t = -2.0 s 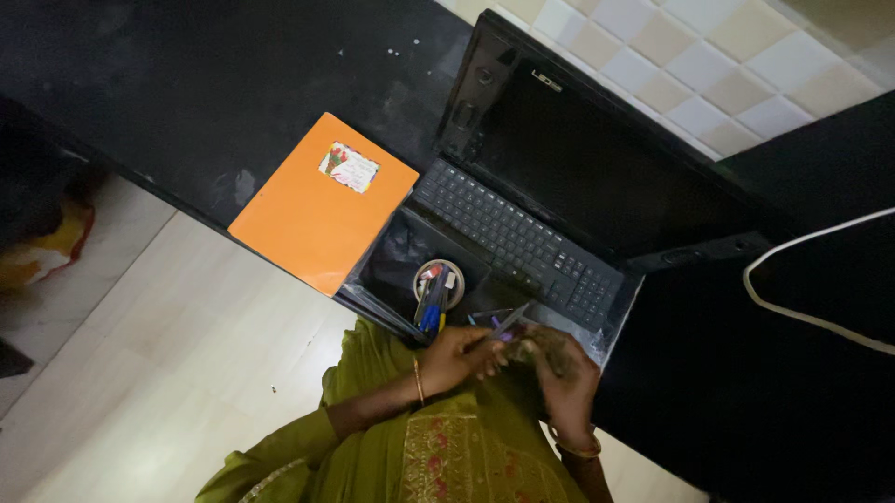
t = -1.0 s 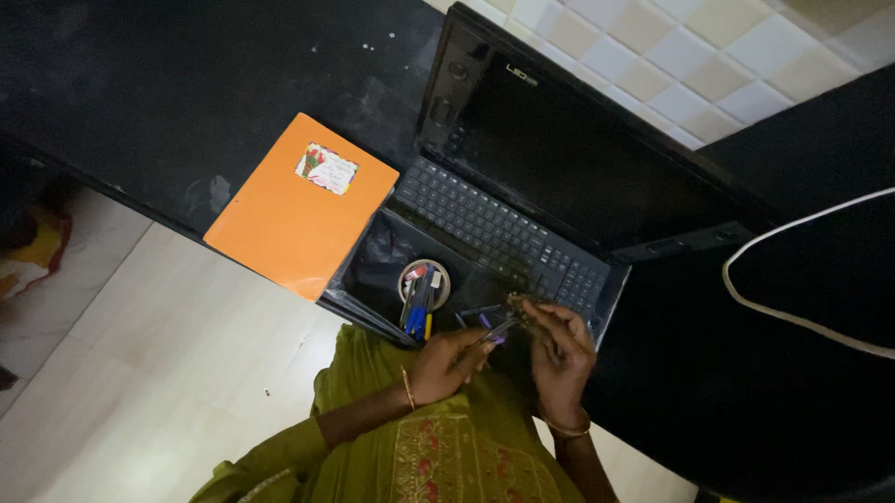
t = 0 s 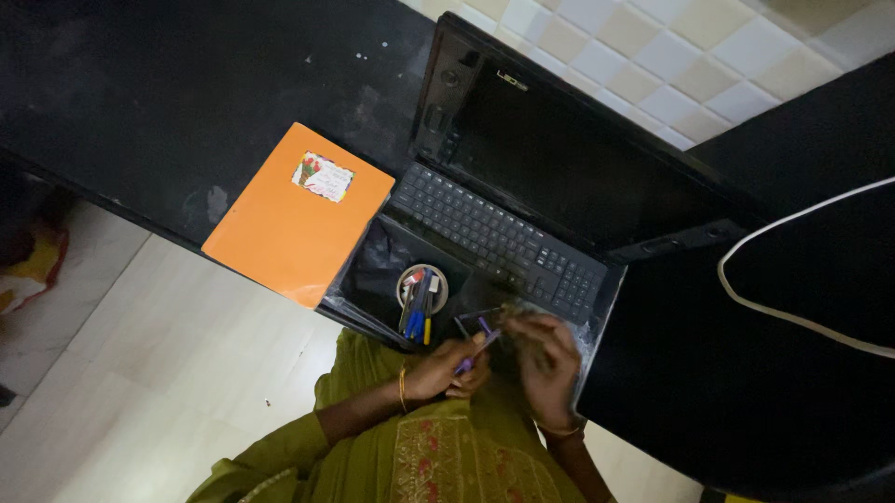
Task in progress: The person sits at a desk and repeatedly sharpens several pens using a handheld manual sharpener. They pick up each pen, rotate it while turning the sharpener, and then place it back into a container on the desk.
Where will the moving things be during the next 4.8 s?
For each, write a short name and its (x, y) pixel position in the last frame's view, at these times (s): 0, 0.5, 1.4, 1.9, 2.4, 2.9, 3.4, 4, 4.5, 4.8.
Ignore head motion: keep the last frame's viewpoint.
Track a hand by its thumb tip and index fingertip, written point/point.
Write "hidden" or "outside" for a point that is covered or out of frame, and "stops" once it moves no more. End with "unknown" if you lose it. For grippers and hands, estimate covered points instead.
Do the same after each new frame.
grey pen with purple tip: (488, 341) (485, 345) (486, 343) (481, 331) (486, 334) (506, 308) (513, 309) (469, 339) (473, 348) (470, 347)
purple pen cap: (464, 366) (464, 369) (465, 373) (462, 361) (465, 363) (464, 357) (477, 366) (433, 316) (432, 332) (435, 333)
small patterned cloth: (516, 324) (512, 328) (528, 328) (501, 340) (506, 348) (510, 342) (516, 341) (487, 356) stops
left hand: (477, 337)/(462, 379) (476, 336)/(456, 381) (475, 346)/(456, 382) (463, 333)/(463, 365) (465, 336)/(474, 359) (465, 330)/(487, 343) (484, 352)/(478, 368) (466, 324)/(440, 323) (468, 332)/(440, 339) (472, 332)/(443, 341)
right hand: (519, 339)/(512, 320) (514, 345)/(509, 329) (516, 328)/(515, 311) (490, 351)/(485, 330) (479, 349)/(471, 336) (482, 338)/(478, 327) (498, 335)/(493, 323) (470, 362)/(468, 351) (466, 357)/(471, 335) (463, 360)/(470, 330)

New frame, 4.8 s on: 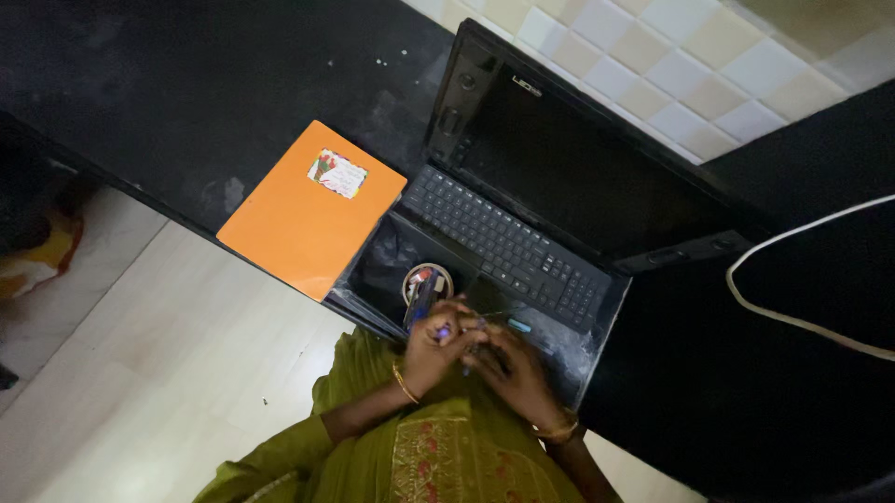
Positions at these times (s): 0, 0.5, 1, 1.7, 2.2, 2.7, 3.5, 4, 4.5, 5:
grey pen with purple tip: (475, 347) (468, 338) (465, 333) (468, 328) (466, 322) (470, 334) (448, 320) (471, 334) (466, 338) (471, 346)
purple pen cap: (442, 333) (433, 326) (423, 319) (423, 320) (419, 317) (441, 340) (387, 312) (436, 324) (440, 299) (448, 301)
small patterned cloth: (494, 361) (487, 357) (494, 358) (475, 362) (483, 357) (471, 365) (483, 376) (499, 354) (504, 363) (500, 366)
left hand: (478, 333)/(449, 340) (468, 325)/(441, 335) (461, 315)/(434, 327) (457, 313)/(430, 326) (456, 314)/(423, 324) (473, 346)/(469, 341) (430, 308)/(401, 321) (470, 322)/(442, 332) (428, 289)/(460, 310) (439, 294)/(459, 306)
right hand: (469, 359)/(477, 329) (464, 358)/(469, 339) (466, 360)/(470, 339) (473, 344)/(469, 305) (483, 347)/(470, 318) (466, 353)/(452, 343) (478, 361)/(460, 348) (478, 348)/(476, 328) (479, 358)/(476, 344) (475, 357)/(471, 345)

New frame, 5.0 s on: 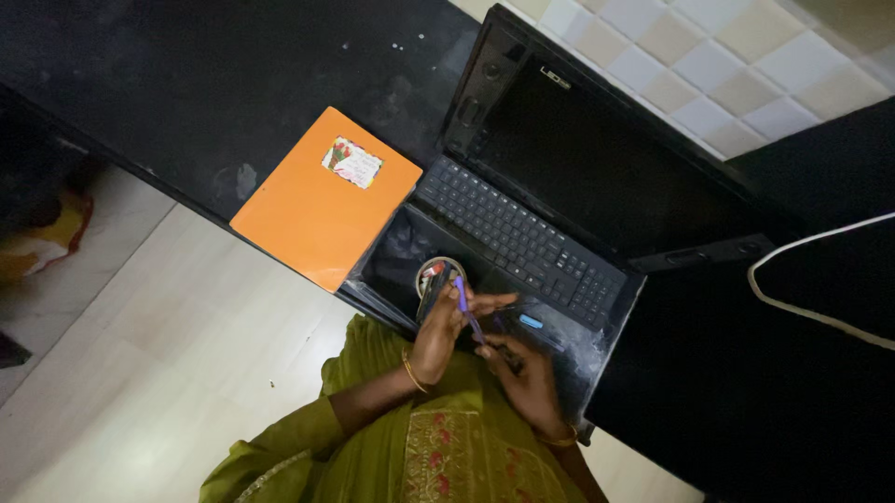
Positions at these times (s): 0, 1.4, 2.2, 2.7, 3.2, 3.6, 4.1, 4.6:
grey pen with purple tip: (482, 340) (530, 353) (513, 347) (513, 347) (513, 347) (513, 347) (513, 347) hidden
purple pen cap: (460, 293) (519, 334) (510, 320) (510, 320) (510, 320) (510, 320) (510, 320) hidden
small patterned cloth: (510, 361) (547, 371) (548, 359) (541, 366) (515, 360) (505, 355) (525, 347) (485, 310)
grey pen with blue tip: hidden hidden (436, 290) (441, 285) (461, 283) (458, 295) (480, 285) (501, 304)
blue pen cap: hidden hidden hidden hidden (456, 331) (482, 331) hidden hidden
left hand: (452, 287)/(472, 299) (423, 290)/(426, 270) (443, 290)/(421, 266) (439, 306)/(425, 264) (455, 304)/(465, 279) (471, 318)/(475, 312) (470, 306)/(474, 308) (478, 324)/(488, 314)
right hand: (485, 351)/(481, 339) (538, 353)/(538, 349) (534, 343)/(544, 320) (532, 340)/(526, 324) (518, 325)/(505, 303) (485, 341)/(479, 323) (538, 348)/(532, 310) (498, 339)/(484, 323)

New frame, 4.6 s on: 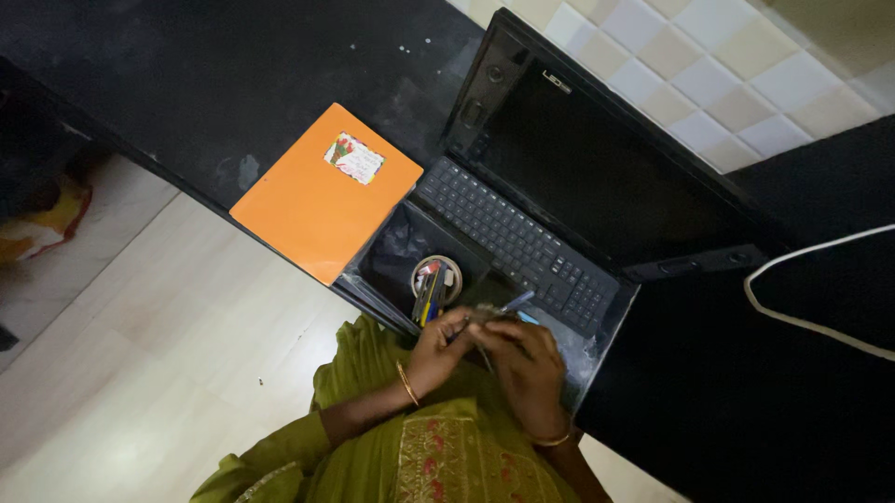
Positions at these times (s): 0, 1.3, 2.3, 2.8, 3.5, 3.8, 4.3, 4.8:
small patterned cloth: (485, 316) (534, 304) (540, 304) (535, 303) (519, 328) (528, 325) (523, 318) (520, 347)
grey pen with blue tip: (501, 310) (493, 322) (500, 325) (498, 321) (483, 321) (485, 321) (489, 315) (510, 339)
blue pen cap: hidden (466, 335) (469, 343) (470, 336) (450, 332) (450, 331) (454, 321) (539, 361)
left hand: (477, 330)/(487, 320) (486, 337)/(492, 314) (489, 345)/(501, 316) (482, 344)/(497, 296) (479, 332)/(473, 325) (479, 332)/(471, 324) (473, 320)/(470, 303) (506, 339)/(515, 321)
right hand: (498, 345)/(484, 329) (529, 312)/(531, 290) (540, 314)/(541, 296) (538, 313)/(541, 296) (512, 328)/(515, 312) (524, 325)/(524, 305) (515, 327)/(518, 304) (505, 340)/(510, 319)

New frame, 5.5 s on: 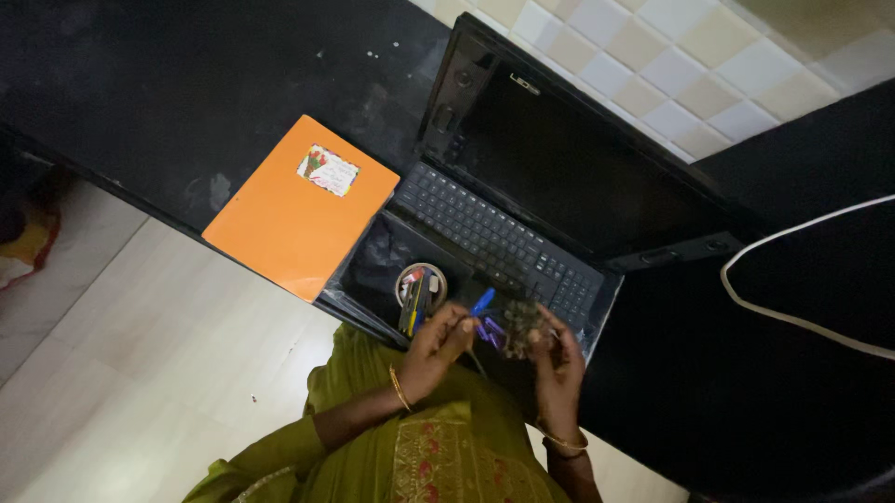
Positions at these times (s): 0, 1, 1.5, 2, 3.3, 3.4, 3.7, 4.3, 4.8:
small patterned cloth: (522, 331) (597, 342) (510, 369) (507, 361) (509, 352) (518, 347) (509, 368) stops
grey pen with blue tip: (466, 320) (483, 357) (478, 338) (474, 329) (468, 339) (474, 345) (467, 340) (460, 343) (461, 351)
blue pen cap: (482, 302) (648, 331) (528, 347) (475, 328) (477, 329) (485, 336) (475, 337) (481, 332) (477, 330)
left hand: (468, 322)/(476, 327) (484, 359)/(484, 375) (499, 355)/(509, 339) (486, 340)/(489, 343) (476, 348)/(491, 312) (481, 353)/(495, 318) (476, 344)/(494, 326) (467, 338)/(492, 307) (465, 338)/(492, 310)
right hand: (529, 333)/(535, 308) (638, 348)/(645, 341) (532, 348)/(518, 339) (500, 363)/(492, 338) (494, 346)/(487, 330) (501, 338)/(497, 323) (486, 357)/(483, 343) (496, 359)/(487, 345) (495, 358)/(482, 344)

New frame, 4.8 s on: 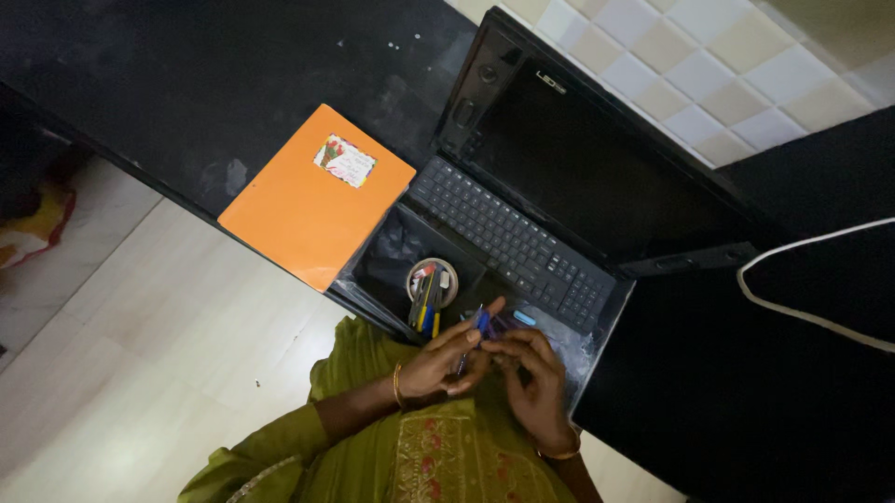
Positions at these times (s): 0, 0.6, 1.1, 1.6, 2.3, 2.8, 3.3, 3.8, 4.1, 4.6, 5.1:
small patterned cloth: (519, 367) (517, 360) (519, 363) (519, 361) (530, 353) (538, 355) (545, 340) (517, 328) (519, 342) (518, 371) (517, 376)
grey pen with blue tip: (468, 345) (468, 349) (472, 347) (472, 331) (484, 336) (482, 334) (490, 326) (487, 336) (486, 329) (485, 342) (485, 346)
blue pen cap: (485, 324) (486, 327) (487, 328) (486, 323) (536, 334) (528, 342) hidden hidden hidden hidden hidden
left hand: (473, 332)/(500, 305) (476, 334)/(510, 339) (478, 337)/(509, 318) (483, 336)/(499, 337) (486, 349)/(500, 316) (478, 337)/(493, 324) (483, 334)/(496, 322) (482, 344)/(499, 324) (486, 339)/(504, 308) (487, 344)/(508, 316) (490, 360)/(508, 317)
right hand: (502, 353)/(489, 339) (501, 350)/(494, 334) (503, 352)/(495, 335) (499, 349)/(495, 336) (533, 342)/(534, 345) (522, 349)/(530, 337) (536, 340)/(541, 323) (519, 339)/(505, 308) (516, 335)/(508, 324) (508, 356)/(502, 335) (501, 361)/(497, 341)

